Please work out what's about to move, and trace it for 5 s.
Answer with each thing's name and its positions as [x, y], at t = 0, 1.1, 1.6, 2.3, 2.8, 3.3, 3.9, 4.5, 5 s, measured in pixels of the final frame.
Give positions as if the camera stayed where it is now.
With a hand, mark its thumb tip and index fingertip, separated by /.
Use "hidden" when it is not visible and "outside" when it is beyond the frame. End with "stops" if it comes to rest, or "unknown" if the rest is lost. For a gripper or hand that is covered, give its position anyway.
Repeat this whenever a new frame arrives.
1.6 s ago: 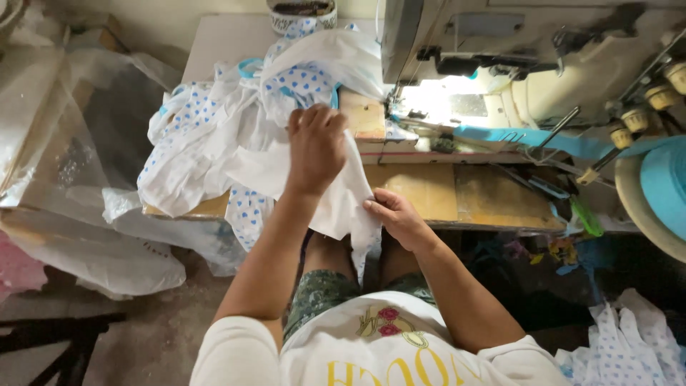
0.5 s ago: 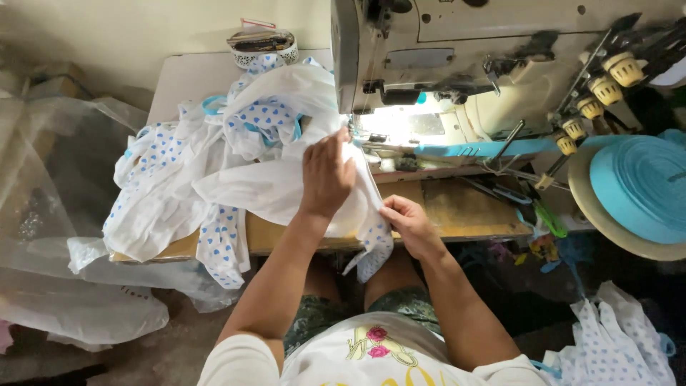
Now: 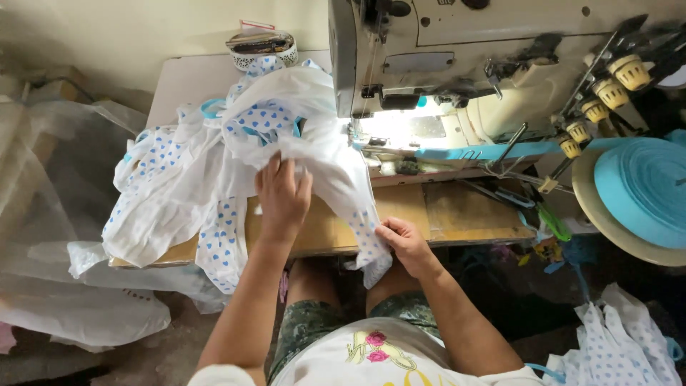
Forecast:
white garment with blue heart print: [327, 172] [342, 183] [324, 198] [325, 176] [323, 179] [321, 176] [322, 176] [321, 174] [316, 182]
left hand: [306, 173]/[298, 169] [336, 255]/[353, 242] [310, 198]/[312, 185] [308, 227]/[306, 219] [304, 228]/[307, 212] stops
right hand: [373, 225]/[375, 234] [410, 190]/[407, 185] [377, 207]/[374, 214] [370, 198]/[367, 204] [369, 201]/[367, 202] [370, 200]/[368, 201] [370, 202]/[369, 203] [371, 201]/[369, 203] [356, 229]/[369, 206]

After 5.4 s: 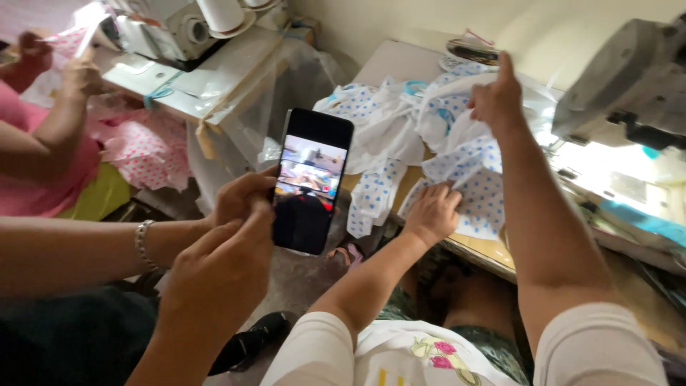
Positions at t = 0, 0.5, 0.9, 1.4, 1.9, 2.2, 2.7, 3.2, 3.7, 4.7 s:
white garment with blue heart print: [477, 166] [463, 159] [463, 155] [439, 164] [451, 150] [464, 145] [477, 160] [491, 175] [491, 178] [479, 181]
left hand: [453, 210]/[457, 201] [451, 209]/[457, 198] [451, 208]/[452, 201] [451, 205]/[450, 194] [452, 205]/[452, 195] [454, 206]/[454, 196] [456, 217]/[457, 205] [454, 218]/[457, 205] [453, 218]/[455, 208] [459, 195]/[460, 186]
right hand: [478, 90]/[501, 53] [478, 101]/[491, 62] [460, 94]/[469, 69] [417, 78]/[432, 83] [446, 78]/[452, 62] [473, 67]/[493, 40] [513, 166]/[507, 164] [539, 220]/[538, 218] [529, 228]/[544, 215] [524, 261]/[519, 241]

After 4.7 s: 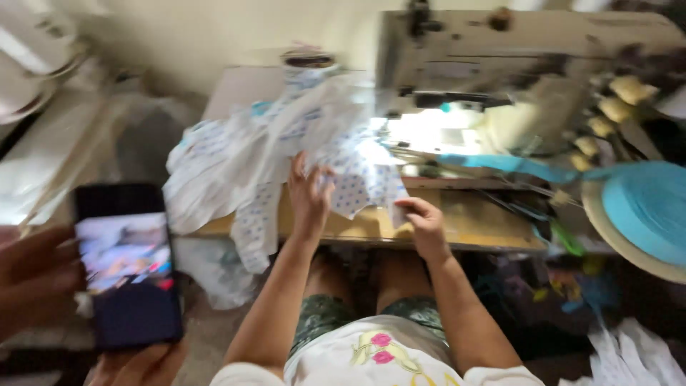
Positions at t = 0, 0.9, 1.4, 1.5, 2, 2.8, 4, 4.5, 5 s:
white garment with blue heart print: [343, 166] [338, 92] [349, 171] [354, 167] [359, 180] [335, 160] [368, 135] [364, 149] [366, 148]
left hand: [332, 185]/[329, 177] [343, 108]/[337, 80] [329, 211]/[332, 215] [358, 184]/[357, 157] [351, 238]/[349, 222] [380, 156]/[391, 144] [349, 124]/[354, 129] [367, 146]/[366, 122] [367, 214]/[368, 209]
right hand: [406, 218]/[395, 203] [385, 164]/[379, 151] [377, 189]/[365, 189] [355, 213]/[351, 205] [381, 208]/[369, 199] [365, 200]/[364, 194] [404, 188]/[403, 192] [389, 193]/[386, 194] [381, 182]/[384, 182]

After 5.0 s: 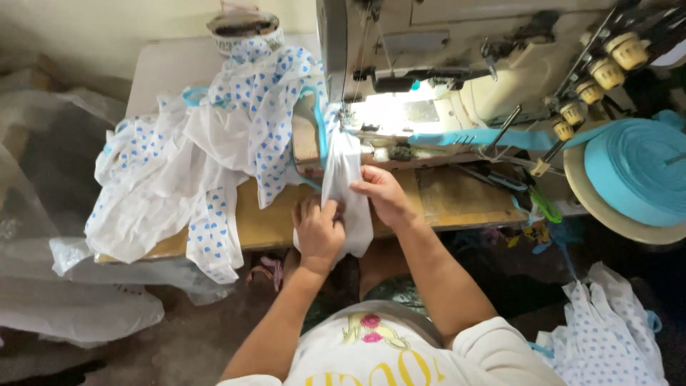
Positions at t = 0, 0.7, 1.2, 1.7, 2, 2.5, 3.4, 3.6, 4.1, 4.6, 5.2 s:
white garment with blue heart print: [322, 161] [311, 179] [279, 122] [224, 106] [235, 105] [235, 105] [235, 105] [235, 105] [235, 105] [235, 105] hidden
white garment with blue heart print: [155, 193] [155, 193] [155, 193] [155, 193] [155, 193] [155, 197] [160, 156] [280, 210] [286, 204] [289, 191] [320, 144]
left hand: [335, 218]/[336, 214] [298, 183]/[306, 182] [265, 121]/[245, 68] [229, 84]/[235, 30] [226, 171]/[223, 160] [178, 172]/[181, 166] [23, 73]/[40, 71] [272, 94]/[275, 89] [339, 162]/[342, 141] [319, 156]/[322, 149] [312, 110]/[304, 82]
right hand: [346, 184]/[350, 183] [363, 183]/[362, 161] [361, 172]/[355, 156] [314, 213]/[306, 207] [261, 217]/[249, 184] [237, 190]/[242, 154] [275, 224]/[260, 210] [342, 232]/[325, 216] [357, 224]/[361, 232] [367, 202]/[366, 210] [357, 167]/[358, 176]

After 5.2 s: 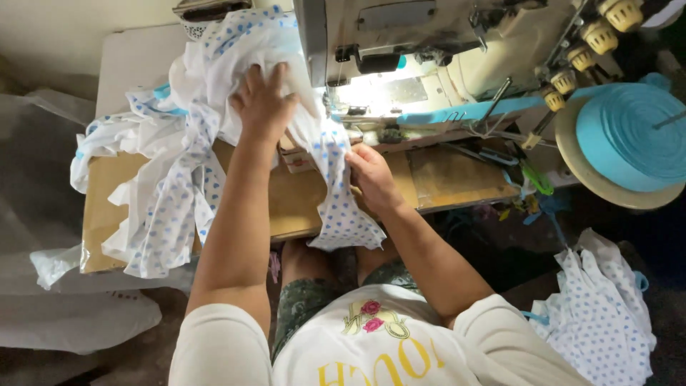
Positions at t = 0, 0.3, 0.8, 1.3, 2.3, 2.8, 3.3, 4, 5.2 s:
white garment with blue heart print: [305, 134] [320, 153] [331, 192] [318, 170] [267, 93] [250, 88] [303, 180] [236, 197] [286, 154]
left hand: [294, 100]/[283, 70] [305, 194]/[312, 190] [291, 213]/[306, 209] [305, 215]/[310, 201] [302, 107]/[311, 91] [259, 160]/[264, 152] [309, 183]/[303, 144] [285, 244]/[277, 233] [311, 161]/[313, 135]
right hand: [345, 156]/[347, 165] [337, 172]/[344, 149] [435, 187]/[420, 171] [355, 180]/[350, 186] [348, 153]/[341, 141] [350, 169]/[339, 153] [384, 202]/[388, 188] [300, 238]/[302, 221] [366, 196]/[358, 191]

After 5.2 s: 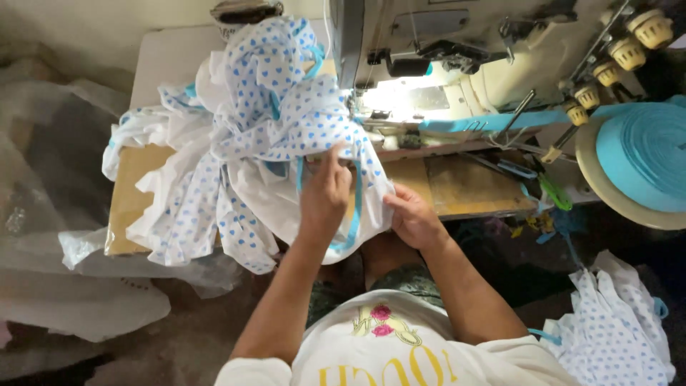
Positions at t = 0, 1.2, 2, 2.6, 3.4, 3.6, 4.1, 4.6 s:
white garment with blue heart print: [311, 145] [313, 160] [288, 127] [260, 92] stops
white garment with blue heart print: [188, 204] [188, 204] [188, 204] [165, 210] [91, 221] [169, 203] [239, 219] [280, 178]
left hand: [333, 155]/[336, 129] [313, 219]/[316, 208] [290, 107]/[292, 88] [158, 179]/[137, 159] [27, 167]/[2, 139] [84, 150]/[98, 153] [278, 189]/[278, 179] [316, 142]/[324, 136]
right hand: [382, 193]/[375, 188] [368, 179]/[372, 172] [356, 145]/[349, 137] [246, 156]/[241, 130] [246, 154]/[235, 132] [326, 204]/[313, 197] [322, 252]/[326, 249] [362, 200]/[363, 204]

